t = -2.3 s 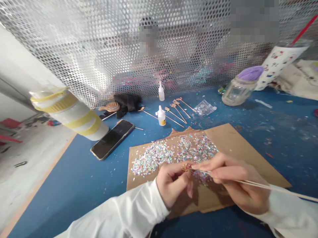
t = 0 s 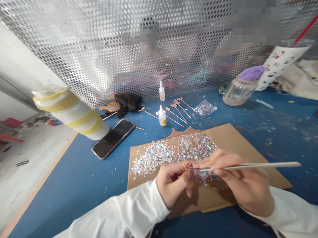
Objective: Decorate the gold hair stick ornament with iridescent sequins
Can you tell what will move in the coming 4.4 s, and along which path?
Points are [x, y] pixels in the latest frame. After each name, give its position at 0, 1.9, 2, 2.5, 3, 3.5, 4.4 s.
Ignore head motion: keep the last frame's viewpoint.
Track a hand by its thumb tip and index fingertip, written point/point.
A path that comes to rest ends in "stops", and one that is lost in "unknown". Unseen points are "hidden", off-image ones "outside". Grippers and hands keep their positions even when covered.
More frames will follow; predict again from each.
gold hair stick with flower ornament: [188, 168] [175, 168] [176, 168] [184, 165] [180, 165] [181, 167] [178, 180]
long metal tweezers: [244, 167] outside [219, 170] [206, 181] [201, 179] [202, 182] [212, 173]
left hand: [191, 169]/[202, 170] [179, 150]/[174, 138] [176, 147]/[173, 137] [157, 129]/[160, 129] [123, 133]/[121, 128] [127, 132]/[124, 125] [181, 165]/[181, 156]
right hand: [216, 169]/[213, 171] [256, 214]/[229, 216] [216, 186]/[204, 175] [196, 192]/[198, 202] [194, 190]/[196, 201] [194, 192]/[196, 202] [207, 187]/[199, 192]

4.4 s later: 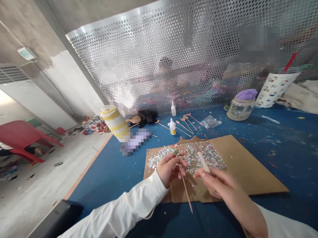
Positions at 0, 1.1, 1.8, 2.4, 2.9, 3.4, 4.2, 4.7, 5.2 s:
gold hair stick with flower ornament: [181, 171] [191, 178] [190, 181] stops
long metal tweezers: [204, 164] [233, 187] [230, 188] [234, 187] [234, 188] [235, 188] [242, 192] [238, 191] [239, 190]
left hand: [183, 158]/[185, 155] [195, 181]/[200, 183] [192, 181]/[200, 185] [192, 182]/[199, 186] [192, 182]/[201, 188] [193, 182]/[201, 189] [192, 180]/[201, 186] [193, 181]/[203, 187] [193, 182]/[203, 188]
right hand: [199, 171]/[196, 179] [215, 184]/[209, 178] [216, 183]/[209, 185] [214, 185]/[208, 183] [215, 186]/[209, 184] [215, 185]/[208, 183] [215, 188]/[207, 184] [214, 188]/[205, 185] [219, 190]/[209, 185]

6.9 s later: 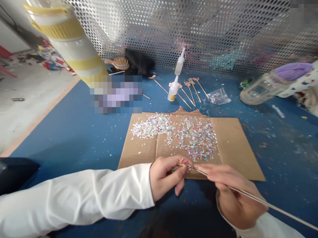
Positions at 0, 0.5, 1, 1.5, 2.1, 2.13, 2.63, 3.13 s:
long metal tweezers: [254, 198] [254, 197] [248, 186] [244, 177] [247, 183] [247, 183] [252, 190] [262, 188]
left hand: [188, 167]/[195, 171] [187, 166]/[195, 171] [188, 166]/[195, 171] [188, 166]/[195, 172] [188, 166]/[195, 171] [188, 166]/[195, 172] [188, 165]/[195, 171] [191, 163]/[196, 165]

